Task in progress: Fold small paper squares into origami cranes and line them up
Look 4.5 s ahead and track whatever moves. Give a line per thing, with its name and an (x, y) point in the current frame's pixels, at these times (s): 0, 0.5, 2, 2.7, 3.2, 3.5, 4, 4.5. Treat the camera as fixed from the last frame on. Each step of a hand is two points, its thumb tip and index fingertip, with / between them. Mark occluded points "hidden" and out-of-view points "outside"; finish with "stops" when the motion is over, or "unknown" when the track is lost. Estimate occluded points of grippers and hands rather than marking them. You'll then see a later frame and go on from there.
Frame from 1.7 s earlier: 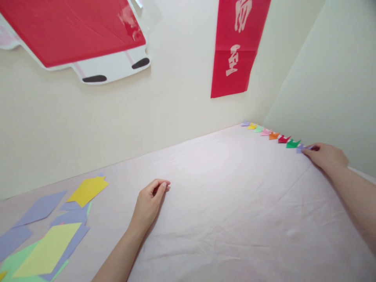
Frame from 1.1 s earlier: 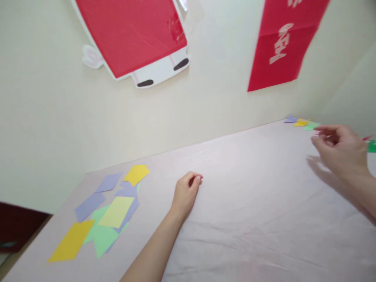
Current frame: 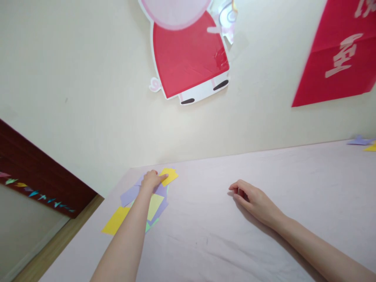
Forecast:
small yellow paper square: (167, 176) hidden (237, 201) stops
right hand: (236, 194)/(231, 193) (238, 194)/(231, 188) (236, 194)/(236, 193) (237, 194)/(235, 196) (237, 193)/(234, 196) (237, 193)/(235, 195) (237, 195)/(234, 196) (243, 205)/(234, 195)

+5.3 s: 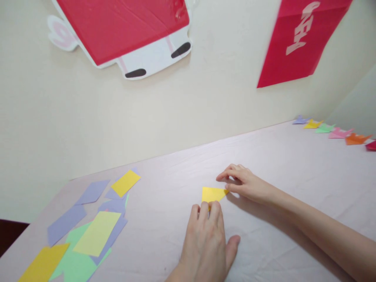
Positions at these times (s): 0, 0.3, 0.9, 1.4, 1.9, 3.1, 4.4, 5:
small yellow paper square: (212, 195) (212, 196) (211, 200) (214, 207) (216, 216) (209, 205) (210, 206) (213, 205)
left hand: (237, 234)/(221, 207) (223, 230)/(213, 213) (203, 233)/(197, 208) (217, 242)/(215, 204) (229, 249)/(215, 218) (215, 245)/(212, 215) (213, 238)/(215, 216) (211, 238)/(215, 219)
right hand: (227, 187)/(217, 183) (223, 194)/(213, 183) (220, 204)/(211, 191) (219, 199)/(219, 207) (226, 219)/(222, 225) (214, 198)/(210, 203) (217, 210)/(209, 201) (236, 201)/(212, 198)

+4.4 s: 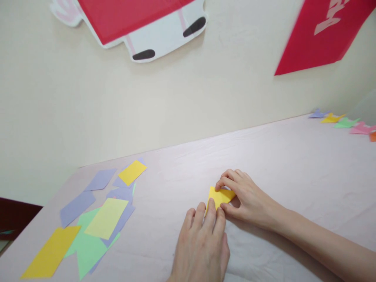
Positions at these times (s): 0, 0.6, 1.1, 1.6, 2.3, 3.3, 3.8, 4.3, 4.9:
small yellow paper square: (219, 197) (221, 197) (220, 196) (218, 198) (227, 210) (217, 198) stops
left hand: (222, 229)/(223, 208) (219, 229)/(223, 211) (231, 230)/(222, 208) (206, 248)/(202, 222) (233, 246)/(220, 205) (214, 239)/(221, 217) (218, 238)/(224, 217) (220, 235)/(222, 214) (218, 233)/(223, 214)
right hand: (226, 202)/(218, 193) (245, 194)/(220, 191) (227, 197)/(220, 187) (226, 202)/(220, 187) (230, 198)/(228, 208) (214, 191)/(215, 195) (213, 191)/(214, 194) (213, 191)/(214, 194) (219, 205)/(211, 199)

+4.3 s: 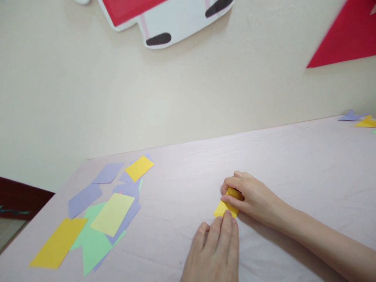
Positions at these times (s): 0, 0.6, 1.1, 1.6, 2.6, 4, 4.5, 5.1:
small yellow paper square: (228, 205) (229, 205) (229, 205) (230, 203) (233, 214) (223, 201) stops
left hand: (232, 246)/(234, 222) (230, 244)/(236, 222) outside/(236, 224) outside/(237, 219) (233, 240)/(229, 199) (245, 270)/(228, 215) (249, 272)/(228, 215) (249, 270)/(227, 215)
right hand: (224, 196)/(225, 199) (232, 212)/(223, 205) (244, 209)/(223, 204) (248, 199)/(225, 198) (249, 209)/(236, 201) (231, 194)/(224, 197) stops

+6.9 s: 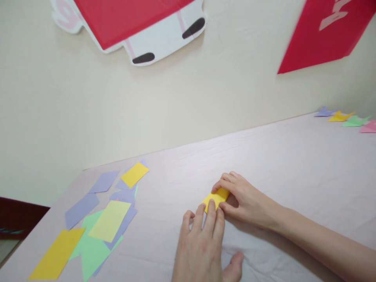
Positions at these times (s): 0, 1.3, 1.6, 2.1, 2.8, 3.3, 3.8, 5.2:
small yellow paper square: (215, 199) (215, 202) (216, 203) (215, 173) (217, 179) (214, 178) (214, 180) (214, 186)
left hand: (242, 253)/(222, 209) (223, 248)/(216, 227) (211, 239)/(204, 212) (204, 175)/(202, 180) (212, 183)/(199, 169) (213, 187)/(213, 184) (211, 182)/(204, 174) (211, 183)/(201, 169)
right hand: (221, 202)/(214, 197) (224, 198)/(217, 193) (226, 196)/(216, 186) (232, 179)/(226, 171) (227, 178)/(221, 173) (225, 181)/(221, 183) (227, 177)/(223, 176) (225, 182)/(218, 179)

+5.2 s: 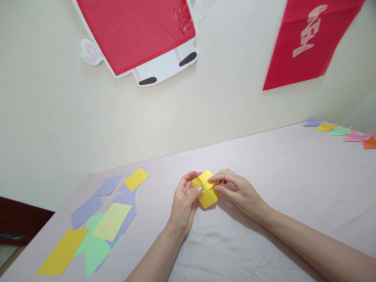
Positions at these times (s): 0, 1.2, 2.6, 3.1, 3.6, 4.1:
left hand: (202, 186)/(195, 174) (209, 190)/(197, 173) (206, 188)/(209, 186) (206, 188)/(208, 186) (209, 189)/(210, 189) (209, 189)/(208, 190)
right hand: (216, 186)/(209, 183) (214, 186)/(212, 189) (216, 183)/(211, 182) (214, 184)/(213, 188) (214, 185)/(214, 188) (212, 186)/(215, 192)

